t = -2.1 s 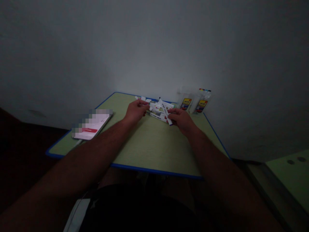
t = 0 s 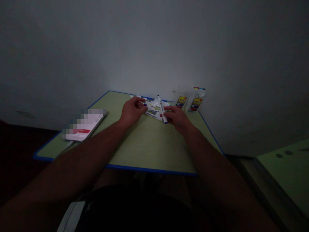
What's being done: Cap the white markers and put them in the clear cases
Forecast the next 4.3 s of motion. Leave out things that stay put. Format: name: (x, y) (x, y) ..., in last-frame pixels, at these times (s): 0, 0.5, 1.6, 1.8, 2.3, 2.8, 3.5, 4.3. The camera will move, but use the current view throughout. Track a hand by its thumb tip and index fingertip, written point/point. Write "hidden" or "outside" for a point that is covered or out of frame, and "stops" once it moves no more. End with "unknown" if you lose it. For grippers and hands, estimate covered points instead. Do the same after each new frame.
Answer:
white marker with purple end: (162, 109) (161, 109) (161, 111) (160, 111) (158, 117) (156, 116) (157, 113) (159, 109)
left hand: (147, 108)/(145, 102) (146, 106)/(145, 102) (144, 104)/(142, 103) (143, 103)/(142, 103) (141, 102)/(139, 101) (144, 103)/(141, 101) (146, 105)/(143, 103) (149, 111)/(148, 108)
right hand: (162, 115)/(162, 109) (162, 115)/(162, 110) (161, 114)/(161, 111) (162, 116)/(161, 111) (159, 120)/(157, 116) (159, 120)/(157, 116) (161, 117)/(160, 113) (162, 111)/(166, 108)

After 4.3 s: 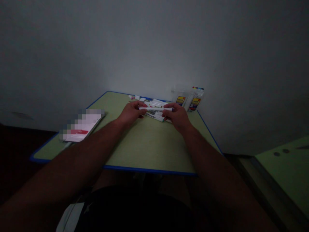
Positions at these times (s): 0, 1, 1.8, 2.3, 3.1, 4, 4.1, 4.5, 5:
right hand: (161, 111)/(164, 108) (163, 110)/(166, 106) (166, 110)/(166, 110) (167, 109)/(167, 108) (162, 109)/(166, 110) (163, 109)/(166, 110) (163, 109)/(166, 110) (164, 109)/(167, 110) (166, 109)/(167, 108)

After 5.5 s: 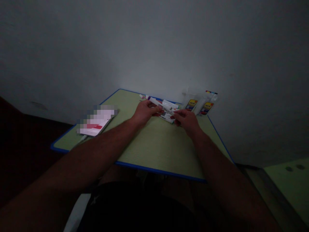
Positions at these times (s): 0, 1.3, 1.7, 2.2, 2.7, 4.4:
white marker with purple end: (162, 107) (166, 110) (166, 112) (171, 112) (172, 110) (218, 94)
left hand: (164, 108)/(161, 105) (162, 114)/(165, 109) (163, 116)/(165, 111) (165, 116)/(164, 110) (161, 113)/(163, 109) (159, 115)/(161, 114)
right hand: (172, 114)/(172, 113) (178, 106)/(175, 110) (177, 110)/(177, 109) (182, 114)/(182, 112) (184, 107)/(186, 108) (229, 87)/(230, 83)

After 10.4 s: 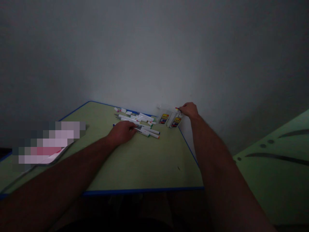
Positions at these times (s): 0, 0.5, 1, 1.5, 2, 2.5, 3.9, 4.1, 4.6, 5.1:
left hand: (135, 129)/(136, 130) (136, 129)/(136, 130) (136, 129)/(136, 129) (136, 129)/(136, 130) (136, 129)/(136, 130) (136, 129)/(136, 130) (111, 117)/(114, 115) (113, 120)/(116, 117) (115, 124)/(117, 122) (115, 126)/(118, 124)
right hand: (179, 109)/(182, 109) (178, 109)/(181, 110) (179, 109)/(180, 110) (179, 109)/(180, 109) (179, 109)/(181, 109) (183, 106)/(183, 106) (150, 133)/(147, 130) (149, 135)/(145, 131) (148, 137)/(144, 133) (147, 137)/(145, 137)

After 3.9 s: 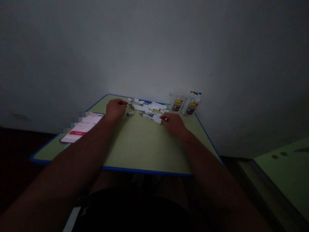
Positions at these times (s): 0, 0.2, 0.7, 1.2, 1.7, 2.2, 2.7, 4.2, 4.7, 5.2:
white marker with green end: (152, 119) (152, 119) (153, 120) (153, 120) (152, 122) (157, 118) (161, 116) stops
left hand: (125, 106)/(127, 104) (127, 109)/(129, 106) (129, 113)/(131, 111) (129, 115)/(132, 113) (130, 114)/(133, 113) (132, 114)/(134, 113) (136, 110)/(137, 109) (145, 107)/(146, 107) (142, 105)/(145, 103) (150, 110)/(150, 109)
right hand: (162, 120)/(159, 118) (161, 122)/(158, 118) (160, 124)/(156, 121) (159, 125)/(158, 125) (157, 126)/(155, 124) (158, 121)/(156, 118) (161, 118)/(159, 117) (161, 117)/(161, 114) stops

